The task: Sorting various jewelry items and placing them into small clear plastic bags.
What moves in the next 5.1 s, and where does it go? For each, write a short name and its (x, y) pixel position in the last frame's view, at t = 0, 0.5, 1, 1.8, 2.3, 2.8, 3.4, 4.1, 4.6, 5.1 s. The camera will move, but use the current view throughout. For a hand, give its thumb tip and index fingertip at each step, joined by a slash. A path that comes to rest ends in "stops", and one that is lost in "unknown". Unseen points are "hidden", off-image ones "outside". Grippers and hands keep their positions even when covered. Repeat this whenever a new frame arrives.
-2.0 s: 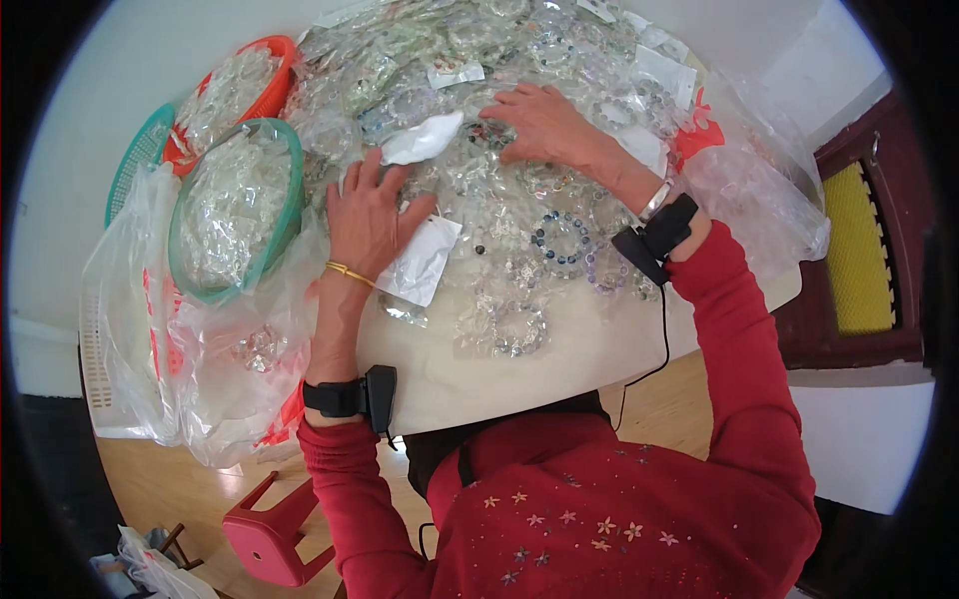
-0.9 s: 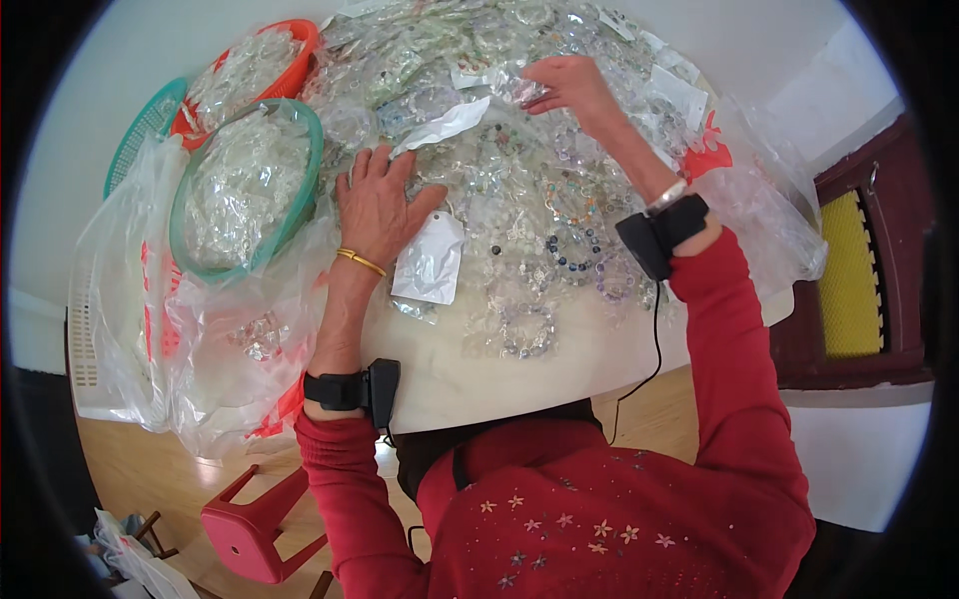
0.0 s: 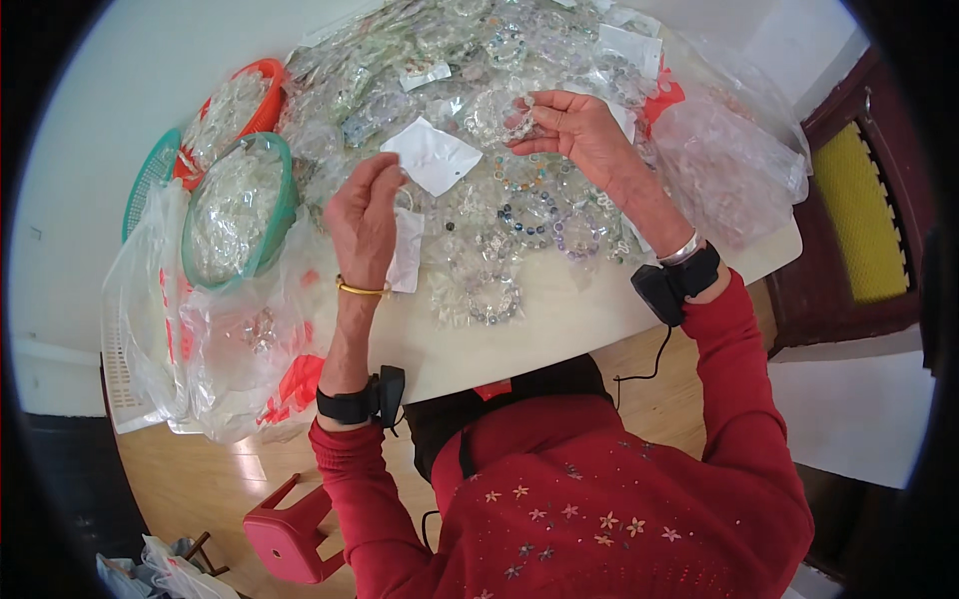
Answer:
plain white packet: (432, 156) (432, 156) (419, 140) (460, 99) stops
bagged silver bracelet: (499, 115) (490, 186) (382, 207) (377, 218) (378, 216) (379, 196) (386, 195) (428, 207) (412, 220) (419, 222)
left hand: (392, 171)/(396, 159) (462, 191)/(467, 174) (356, 213)/(356, 197) (349, 213)/(350, 200) (348, 212)/(351, 198) (371, 194)/(371, 190) (369, 208)/(364, 182) (402, 211)/(404, 215) (393, 229)/(402, 224) (392, 229)/(400, 219)
right hand: (538, 107)/(519, 102) (514, 150)/(506, 153) (463, 221)/(443, 186) (474, 178)/(466, 152) (462, 170)/(465, 168) (501, 110)/(488, 86) (421, 182)/(415, 183) (448, 175)/(443, 178) (433, 217)/(427, 211) (445, 219)/(433, 206)

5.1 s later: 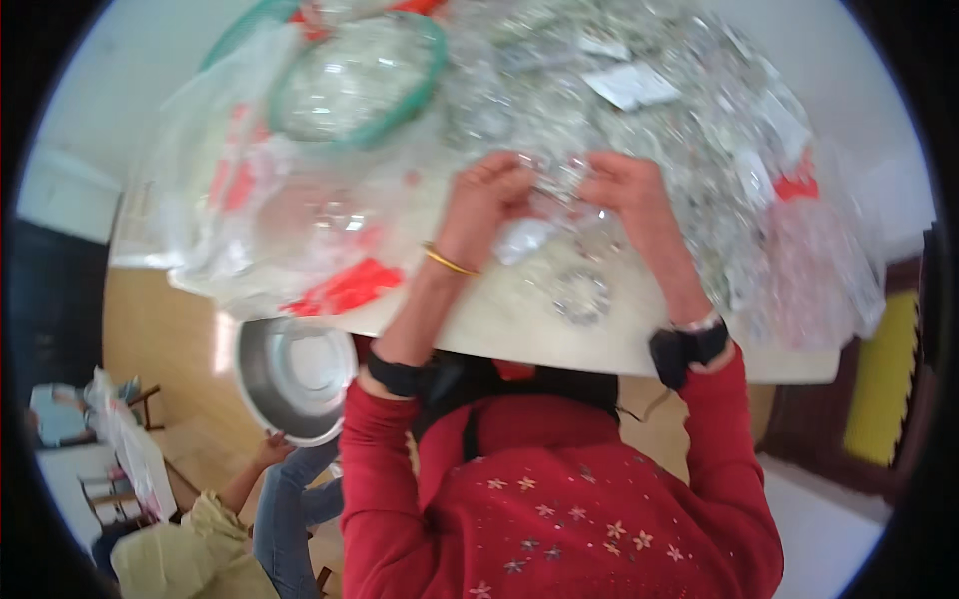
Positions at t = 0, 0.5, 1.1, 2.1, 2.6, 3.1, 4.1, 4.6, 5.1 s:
white packet of green beads: (523, 240) (523, 240) (548, 211) (535, 240) stops
bagged silver bracelet: (554, 177) (508, 147) hidden hidden hidden hidden hidden hidden hidden
bagged clear and dark bead bracelet: hidden hidden hidden (543, 117) (598, 128) (614, 146) (652, 138) (657, 140) (645, 132)
left hand: (526, 170)/(537, 165) (491, 152)/(496, 154) (520, 226)/(521, 178) (523, 129)/(486, 87) (569, 120)/(570, 110) (582, 143)/(587, 143) (543, 56)/(538, 46) (589, 135)/(580, 112) (541, 128)/(544, 107)
right hand: (582, 187)/(572, 169) (621, 146)/(613, 144) (621, 139)/(613, 137) (613, 140)/(607, 131) (633, 133)/(614, 128) (630, 137)/(619, 138) (666, 122)/(656, 117) (670, 121)/(661, 116) (668, 117)/(650, 111)

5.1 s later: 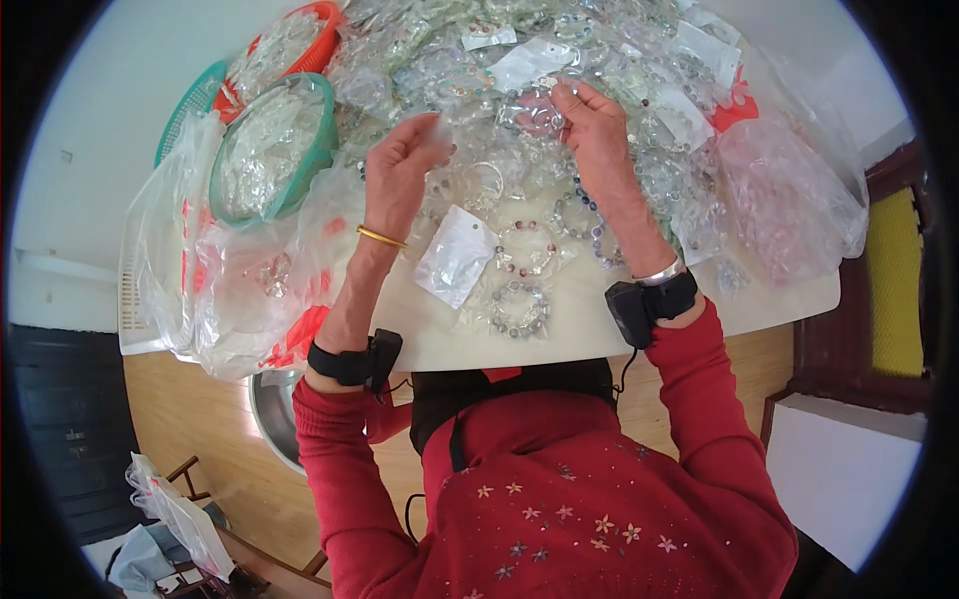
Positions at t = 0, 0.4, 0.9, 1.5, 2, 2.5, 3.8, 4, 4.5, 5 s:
bagged clear and dark bead bracelet: (535, 112) (536, 116) (525, 132) (403, 398) (329, 396) (303, 398) hidden hidden hidden hidden
bagged pale bead bracelet: hidden hidden hidden hidden hidden hidden (498, 135) (580, 91) (578, 96) (574, 97)
left hand: (438, 144)/(439, 121) (416, 125)/(421, 105) (462, 143)/(475, 141) (387, 398)/(398, 388) (335, 404)/(340, 402) (338, 404)/(347, 395) (468, 129)/(453, 99) (474, 158)/(450, 113) (477, 171)/(455, 124) unknown
right hand: (559, 88)/(542, 88) (560, 87)/(539, 88) (542, 97)/(526, 102) (545, 97)/(530, 101) (535, 111)/(527, 111) (522, 125)/(517, 124) (530, 112)/(522, 100) (583, 85)/(577, 75) (589, 86)/(585, 79) (599, 81)/(583, 78)

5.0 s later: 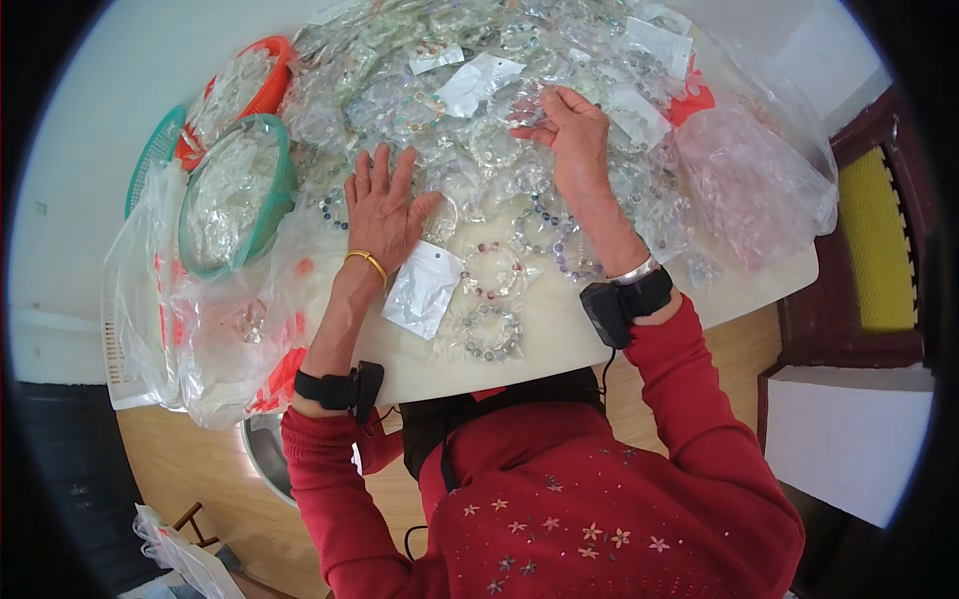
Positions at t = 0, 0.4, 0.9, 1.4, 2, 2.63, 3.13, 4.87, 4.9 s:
white packet of green beads: (423, 289) (423, 289) (423, 289) (423, 289) (423, 289) (423, 289) (423, 289) (393, 284) (401, 260)
bagged pale bead bracelet: (524, 111) (532, 107) (457, 198) (385, 215) (383, 217) (371, 212) (310, 327) (307, 431) (307, 431)
right hand: (548, 91)/(532, 90) (553, 91)/(539, 89) (479, 137)/(468, 135) (582, 72)/(570, 74) (592, 75)/(587, 71) (574, 80)/(567, 76) (563, 83)/(557, 79) (546, 90)/(539, 85) (545, 90)/(538, 85)

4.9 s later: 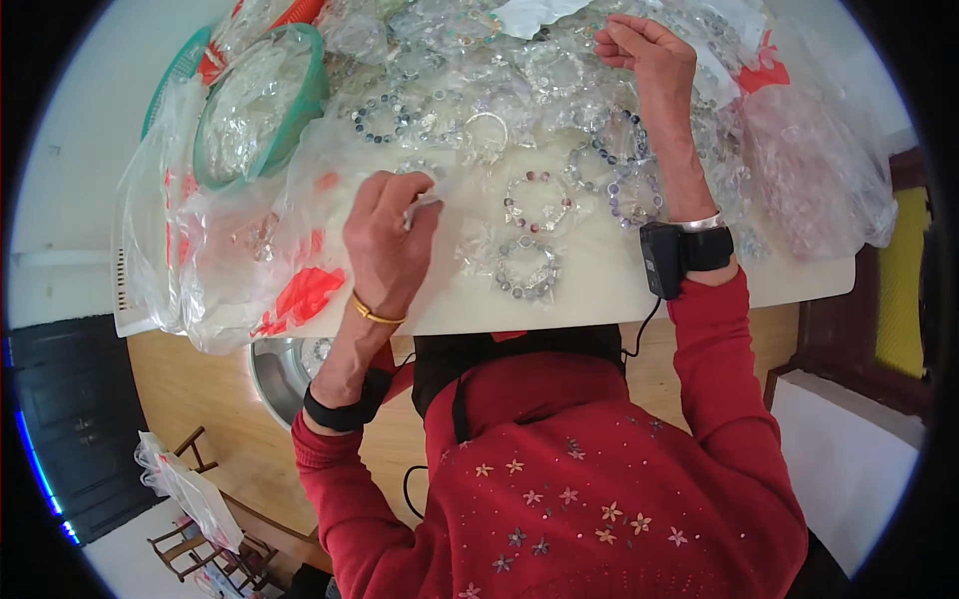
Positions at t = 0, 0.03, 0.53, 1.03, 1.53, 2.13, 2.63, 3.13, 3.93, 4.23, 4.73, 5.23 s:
white packet of green beads: (426, 204) (438, 179) (399, 129) (376, 130) stops
bagged thin silver bangle: (484, 135) (484, 135) (484, 135) (484, 135) (484, 135) (484, 135) (484, 135) (452, 103) (501, 120) (488, 147) (321, 77) hidden
bagged grey-blue bead bracelet: (526, 268) (526, 268) (526, 268) (526, 268) (530, 259) (448, 199) stops
left hand: (430, 211)/(422, 168) (421, 206)/(415, 166) (504, 161)/(487, 115) (461, 178)/(438, 121) (512, 309)/(512, 254) (473, 320)/(479, 303) (467, 305)/(473, 287) (463, 299)/(467, 282) (462, 178)/(464, 147) (485, 158)/(481, 159) (316, 83)/(318, 81) (425, 106)/(428, 91)
right hand: (617, 25)/(608, 20) (616, 25)/(607, 20) (594, 28)/(591, 19) (511, 141)/(513, 90) (627, 247)/(616, 217) (575, 240)/(569, 218) (563, 206)/(560, 194) (480, 108)/(478, 97) (530, 115)/(519, 95) (522, 139)/(515, 122) (573, 109)/(566, 112) (581, 136)/(584, 97)

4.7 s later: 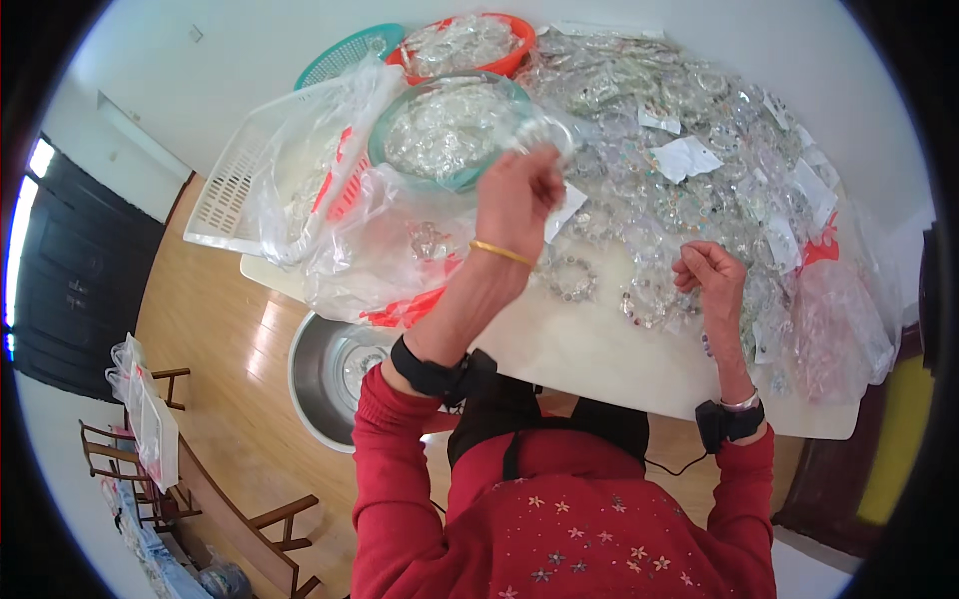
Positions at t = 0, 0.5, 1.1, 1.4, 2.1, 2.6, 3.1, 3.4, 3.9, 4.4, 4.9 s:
bagged shiny crystal bracelet: hidden hidden hidden hidden hidden hidden (722, 209) (704, 202) (636, 236) (593, 242) hidden
left hand: (544, 148)/(543, 146) (602, 206)/(604, 195) (585, 223)/(592, 215) (592, 227)/(598, 218) (589, 225)/(599, 217) (583, 222)/(593, 214) (583, 221)/(593, 213) (590, 222)/(601, 212) (623, 244)/(626, 229) (596, 217)/(594, 219) (568, 88)/(572, 87)
right hand: (690, 247)/(683, 248) (688, 269)/(699, 241) (690, 277)/(699, 273) (738, 241)/(741, 241) (705, 254)/(718, 221) (675, 244)/(662, 222) (743, 220)/(741, 199) (733, 197)/(720, 194) (664, 221)/(652, 218) (676, 231)/(669, 222) (665, 236)/(659, 230)

